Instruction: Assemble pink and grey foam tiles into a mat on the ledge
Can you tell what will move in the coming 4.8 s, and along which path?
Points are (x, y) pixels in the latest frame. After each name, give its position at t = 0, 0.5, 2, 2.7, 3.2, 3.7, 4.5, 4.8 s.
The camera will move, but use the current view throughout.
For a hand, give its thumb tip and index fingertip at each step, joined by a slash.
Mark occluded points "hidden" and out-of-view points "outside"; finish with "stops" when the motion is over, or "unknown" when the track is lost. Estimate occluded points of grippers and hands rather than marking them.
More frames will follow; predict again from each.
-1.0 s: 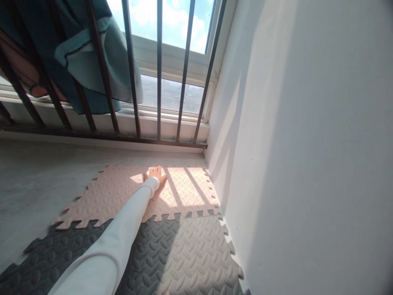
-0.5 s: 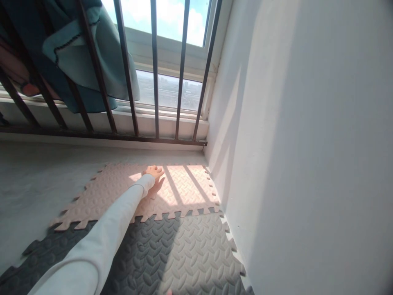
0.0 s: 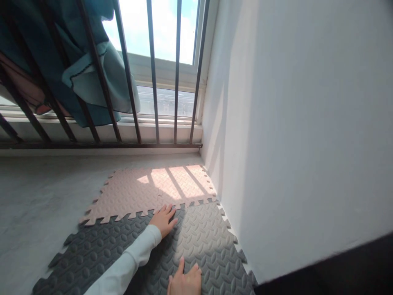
grey foam tile: (114, 250) (114, 250) (114, 250) (116, 250) (104, 242) (111, 252) (112, 260) (111, 266)
left hand: (177, 222)/(176, 210) (175, 224)/(173, 209) outside outside (99, 293)/(122, 262) outside (145, 219)/(147, 211) (147, 218)/(147, 211)
right hand: (171, 276)/(184, 259) (169, 288)/(183, 260) outside/(185, 281) outside outside outside outside/(148, 283) outside/(147, 278)

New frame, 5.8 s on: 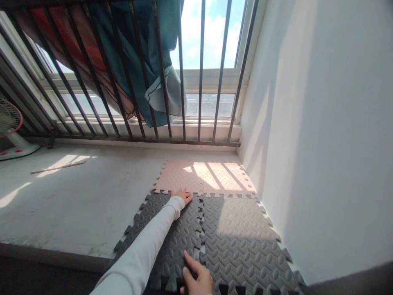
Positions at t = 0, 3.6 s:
grey foam tile: (165, 234) (84, 232)
left hand: (193, 196)/(193, 194) (108, 244)/(125, 231)
right hand: (183, 266)/(183, 252) outside/(175, 290)

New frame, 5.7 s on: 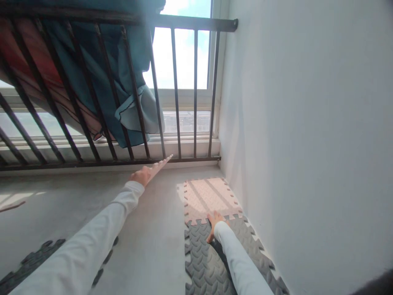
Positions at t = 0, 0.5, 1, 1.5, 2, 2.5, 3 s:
pink foam tile: hidden (47, 220) outside outside outside outside outside
right hand: (211, 243)/(206, 214) (211, 240)/(214, 221) (205, 289)/(210, 262) outside outside outside outside

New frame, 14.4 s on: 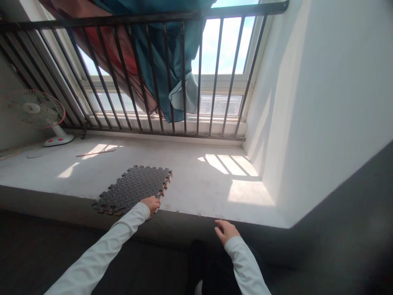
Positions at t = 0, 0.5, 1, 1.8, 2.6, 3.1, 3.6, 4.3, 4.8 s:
grey foam tile: (135, 188) (135, 188) (135, 188) (135, 189) (216, 200) (229, 201) (242, 197) (244, 197) (245, 197)

